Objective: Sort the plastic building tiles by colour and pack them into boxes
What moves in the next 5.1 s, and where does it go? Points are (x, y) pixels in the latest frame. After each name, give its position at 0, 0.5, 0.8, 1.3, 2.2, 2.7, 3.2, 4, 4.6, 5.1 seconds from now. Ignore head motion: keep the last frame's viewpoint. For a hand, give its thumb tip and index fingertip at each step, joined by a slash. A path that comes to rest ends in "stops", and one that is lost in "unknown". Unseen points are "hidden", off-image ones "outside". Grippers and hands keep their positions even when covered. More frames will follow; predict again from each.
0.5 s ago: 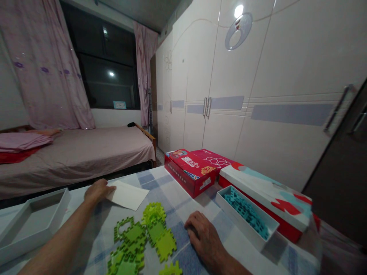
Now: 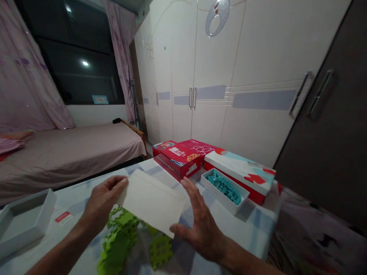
white printed card: (154, 202) (184, 229) (224, 181) (223, 182) (221, 181) (222, 183) (222, 182) (227, 188) stops
shallow grey-white box: (24, 222) (24, 222) (24, 222) (24, 222) (24, 222) (24, 222) (24, 222) (15, 218) (185, 202) (197, 212)
left hand: (127, 177)/(124, 179) (163, 196)/(164, 198) (164, 202)/(168, 199) (129, 239)/(133, 230) (117, 250)/(120, 241) (116, 251)/(121, 244) (114, 251)/(119, 241) (23, 240)/(32, 233) (190, 248)/(198, 237) (111, 234)/(114, 221)
right hand: (172, 226)/(182, 185) (195, 271)/(194, 213) (223, 200)/(226, 181) (226, 195)/(228, 183) (225, 191)/(228, 188) (228, 193)/(231, 189) (227, 192)/(229, 186) (194, 205)/(190, 199) (196, 214)/(189, 206) (219, 204)/(218, 192)

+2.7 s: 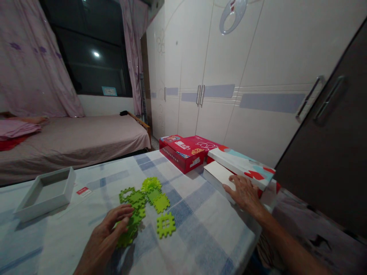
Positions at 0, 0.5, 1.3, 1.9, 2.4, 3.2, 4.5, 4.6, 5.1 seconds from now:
white printed card: (222, 174) (222, 173) (226, 178) (226, 178) (226, 178) (227, 179) (229, 185) (229, 185) (228, 182)
shallow grey-white box: (48, 193) (48, 193) (49, 184) (188, 187) (197, 197) stops
left hand: (132, 215)/(133, 213) (130, 215)/(131, 211) (57, 201)/(62, 198) (192, 219)/(198, 212) (126, 204)/(128, 195) (113, 204)/(115, 197) (114, 206)/(116, 200) stops
right hand: (226, 184)/(230, 181) (226, 183)/(228, 178) (195, 191)/(192, 186) (198, 196)/(192, 190) (218, 190)/(218, 181) (239, 191)/(242, 201) (241, 203)/(248, 188) (237, 202)/(248, 187) (228, 194)/(245, 183)

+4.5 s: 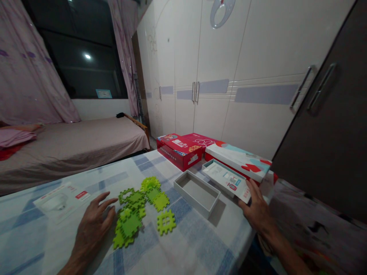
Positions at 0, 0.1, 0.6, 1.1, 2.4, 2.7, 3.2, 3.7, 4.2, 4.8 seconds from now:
shallow grey-white box: (197, 193) (197, 193) (197, 193) (197, 193) (196, 191) (204, 186) (206, 187) stops
left hand: (113, 208)/(116, 202) (114, 208)/(116, 202) (114, 208)/(116, 202) (114, 208)/(117, 202) (116, 208)/(119, 203) (118, 208)/(119, 203) (121, 207)/(124, 200) (128, 208)/(129, 195) (130, 211)/(134, 199) (128, 210)/(134, 202)
right hand: (240, 196)/(245, 181) (236, 196)/(246, 180) (227, 188)/(243, 177) (233, 184)/(244, 175) (204, 205)/(205, 207) (212, 199)/(214, 204) (215, 198)/(215, 194) (143, 190)/(149, 172) (146, 195)/(149, 178) (151, 186)/(156, 175)

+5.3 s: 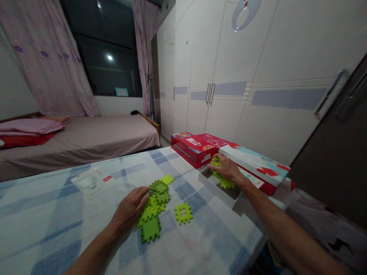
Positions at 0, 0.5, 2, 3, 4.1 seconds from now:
bunch of lime gear and square tiles: (221, 172) (223, 185) (219, 179) (223, 186) (223, 186)
lime hollow square tile: (183, 213) (183, 213) (183, 213) (166, 199) hidden
right hand: (209, 163)/(212, 158) (229, 201)/(229, 197) (218, 186)/(215, 189) (170, 209)/(164, 193) (158, 195)/(160, 181)

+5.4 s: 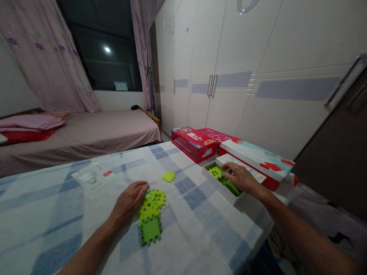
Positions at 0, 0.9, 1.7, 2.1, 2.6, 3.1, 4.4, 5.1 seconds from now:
bunch of lime tiles: (152, 204) (152, 204) (152, 204) (150, 206) (152, 205) (223, 169) (229, 182) (227, 182)
left hand: (147, 188)/(150, 188) (147, 188)/(151, 188) (142, 184)/(148, 185) (139, 181)/(144, 183) (140, 182)/(145, 185) stops
right hand: (224, 174)/(221, 172) (207, 171)/(202, 170) (163, 188)/(161, 176) (148, 210)/(147, 191) (151, 206)/(149, 191) (220, 168)/(216, 159) (230, 174)/(225, 174) (155, 252)/(155, 223)

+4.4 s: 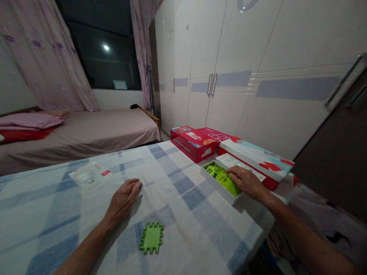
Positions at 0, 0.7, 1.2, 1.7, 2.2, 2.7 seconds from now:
green solid square tile: (152, 238) (151, 236) (188, 190) (222, 173) (218, 171) (219, 174)
right hand: (230, 174)/(224, 174) (153, 253)/(153, 224) (183, 199)/(182, 183) (218, 174)/(217, 170) (216, 171)/(215, 168) (220, 168)/(219, 164)

